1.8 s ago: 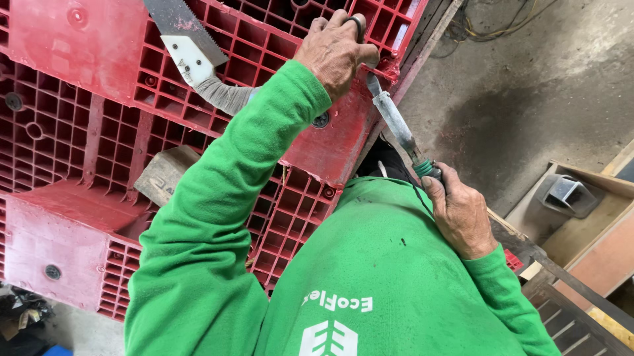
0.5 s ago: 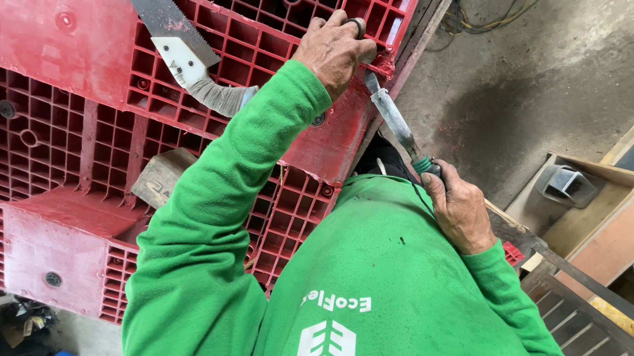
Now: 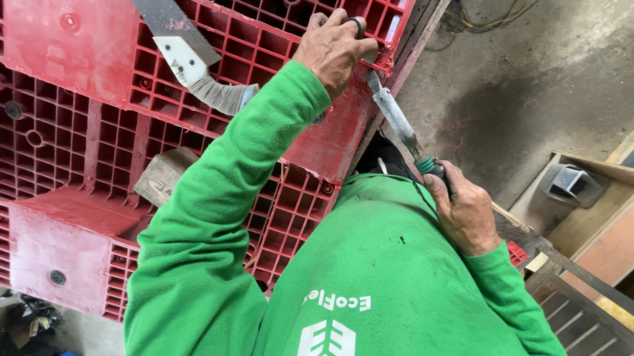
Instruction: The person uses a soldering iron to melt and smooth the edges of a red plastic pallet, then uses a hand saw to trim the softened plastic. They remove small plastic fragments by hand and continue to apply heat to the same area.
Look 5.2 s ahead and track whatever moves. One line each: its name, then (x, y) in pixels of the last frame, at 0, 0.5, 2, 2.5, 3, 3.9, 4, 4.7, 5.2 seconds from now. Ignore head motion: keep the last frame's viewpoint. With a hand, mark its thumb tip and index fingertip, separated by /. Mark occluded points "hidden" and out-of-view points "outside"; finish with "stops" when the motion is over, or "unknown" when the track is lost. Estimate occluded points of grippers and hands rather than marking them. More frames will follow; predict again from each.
green-handled soldering iron: (422, 161) (436, 155) (410, 161) (403, 158) (405, 165) (404, 156) stops
left hand: (354, 56)/(373, 56) (367, 55)/(377, 53) (352, 48)/(359, 51) (351, 51)/(357, 55) (347, 50)/(358, 52) (347, 53)/(356, 56) (345, 53)/(356, 56) (343, 54)/(366, 56) (340, 51)/(366, 55)
right hand: (427, 179)/(435, 162) (442, 166)/(449, 149) (413, 182)/(423, 163) (407, 176)/(420, 160) (409, 183)/(419, 168) (409, 173)/(419, 158) (409, 173)/(418, 157) (406, 178)/(417, 162) (410, 174)/(417, 160)

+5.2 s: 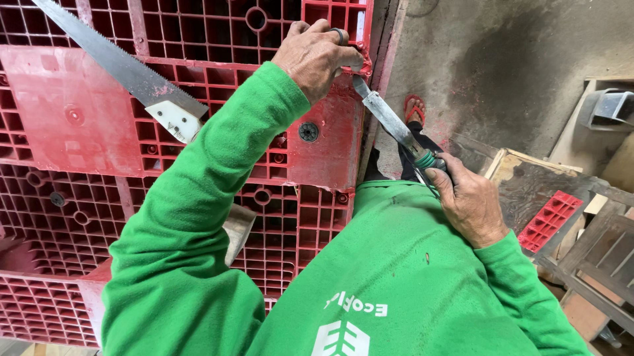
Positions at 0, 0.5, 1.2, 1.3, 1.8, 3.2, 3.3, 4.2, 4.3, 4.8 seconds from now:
green-handled soldering iron: (422, 155) (422, 157) (438, 146) (440, 142) (448, 118) (439, 128) (429, 127) (388, 122) (384, 122) (381, 121)
left hand: (336, 66)/(362, 63) (337, 67)/(362, 61) (343, 59)/(371, 57) (348, 57)/(373, 54) (342, 54)/(359, 42) (314, 26)/(303, 42) (308, 18)/(299, 44) (296, 19)/(302, 44) (297, 20)/(304, 46) (295, 20)/(310, 44)
right hand: (430, 171)/(436, 155) (430, 175)/(438, 157) (444, 161)/(451, 143) (448, 157)/(454, 139) (461, 131)/(463, 112) (488, 134)/(444, 156) (468, 144)/(436, 157) (427, 124)/(396, 151) (423, 123)/(393, 148) (421, 122)/(389, 148)

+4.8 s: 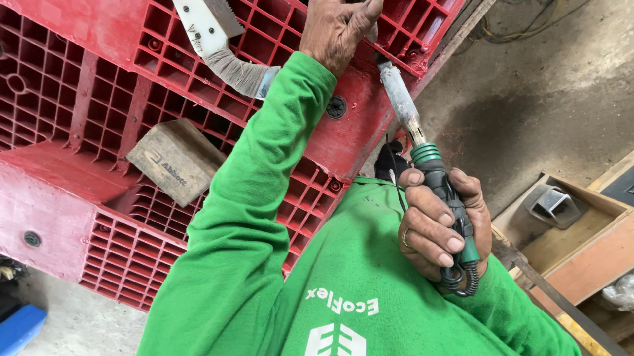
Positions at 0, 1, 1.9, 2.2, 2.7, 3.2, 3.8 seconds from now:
green-handled soldering iron: (425, 152) (418, 138) (409, 139) (421, 146) (412, 140) (402, 153) (416, 137)
left hand: (376, 6)/(367, 34) (388, 0)/(379, 32) (384, 1)/(377, 30) (384, 2)/(376, 27) (387, 2)/(377, 25) (372, 29)/(367, 18) (412, 168)/(421, 169)
right hand: (461, 169)/(423, 180) (458, 156)/(420, 166) (444, 160)/(406, 164) (455, 167)/(418, 169) (448, 163)/(408, 165) (430, 169)/(376, 169) (451, 160)/(432, 150)

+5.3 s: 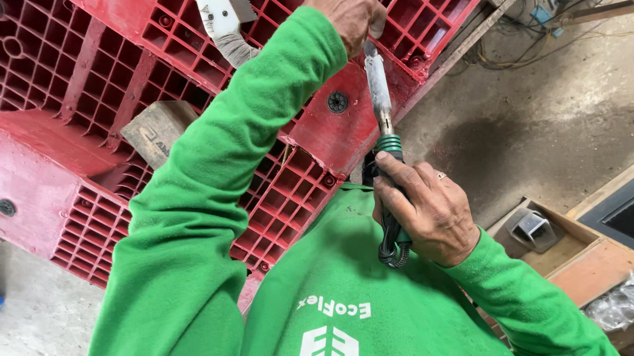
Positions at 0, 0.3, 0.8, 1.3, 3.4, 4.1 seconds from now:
green-handled soldering iron: (389, 143) (391, 137) (393, 137) (388, 126) (398, 130) (404, 143)
left hand: (352, 39)/(369, 28) (351, 40)/(371, 29) (363, 28)/(366, 30) (374, 2)/(371, 10) (364, 13)/(374, 8) (372, 16)/(364, 33)
right hand: (380, 206)/(379, 178) (384, 196)/(383, 172) (388, 190)/(388, 171) (385, 178)/(395, 160) (398, 178)/(404, 161) (400, 199)/(404, 174)

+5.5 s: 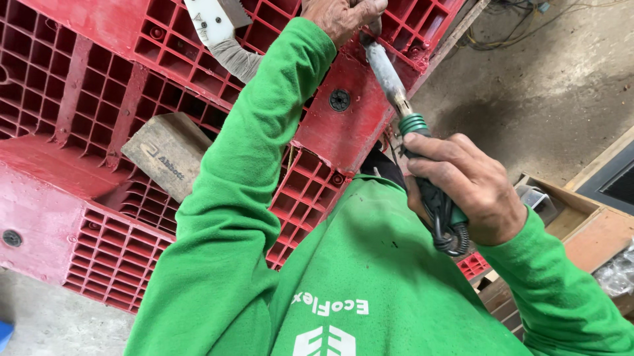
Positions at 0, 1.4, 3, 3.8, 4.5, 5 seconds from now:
green-handled soldering iron: (412, 125) (438, 130) (450, 130) (438, 140) (437, 130) (438, 125)
left hand: (383, 5)/(375, 27) (383, 13)/(372, 15) (347, 13)/outside (365, 119)/(360, 118) (356, 42)/(364, 21) (364, 27)/(378, 6)
right hand: (409, 171)/(414, 160) (435, 176)/(445, 161) (450, 185)/(456, 167) (435, 206)/(434, 184) (426, 196)/(432, 173) (429, 187)/(435, 165)

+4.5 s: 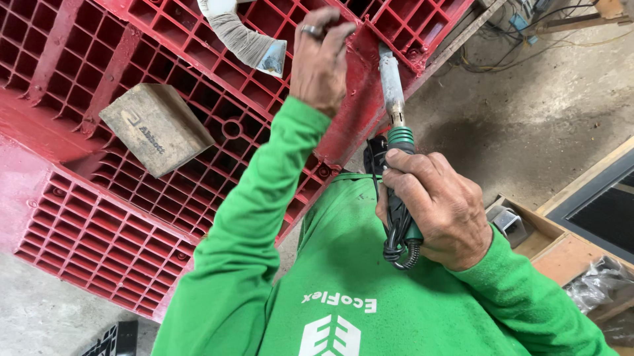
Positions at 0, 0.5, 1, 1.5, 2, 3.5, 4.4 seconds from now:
green-handled soldering iron: (400, 136) (402, 132) (411, 133) (411, 131) (423, 137) (436, 142) (432, 145)
left hand: (341, 41)/(351, 22) (351, 29)/(366, 10) (348, 27)/(365, 2) (350, 132)/(350, 116) (400, 166)/(429, 185) (343, 25)/(361, 5) (343, 32)/(369, 15)
right hand: (383, 198)/(390, 176) (387, 190)/(394, 169) (397, 190)/(404, 171) (400, 187)/(406, 169) (412, 190)/(422, 172) (427, 195)/(439, 181) (425, 191)/(437, 179)

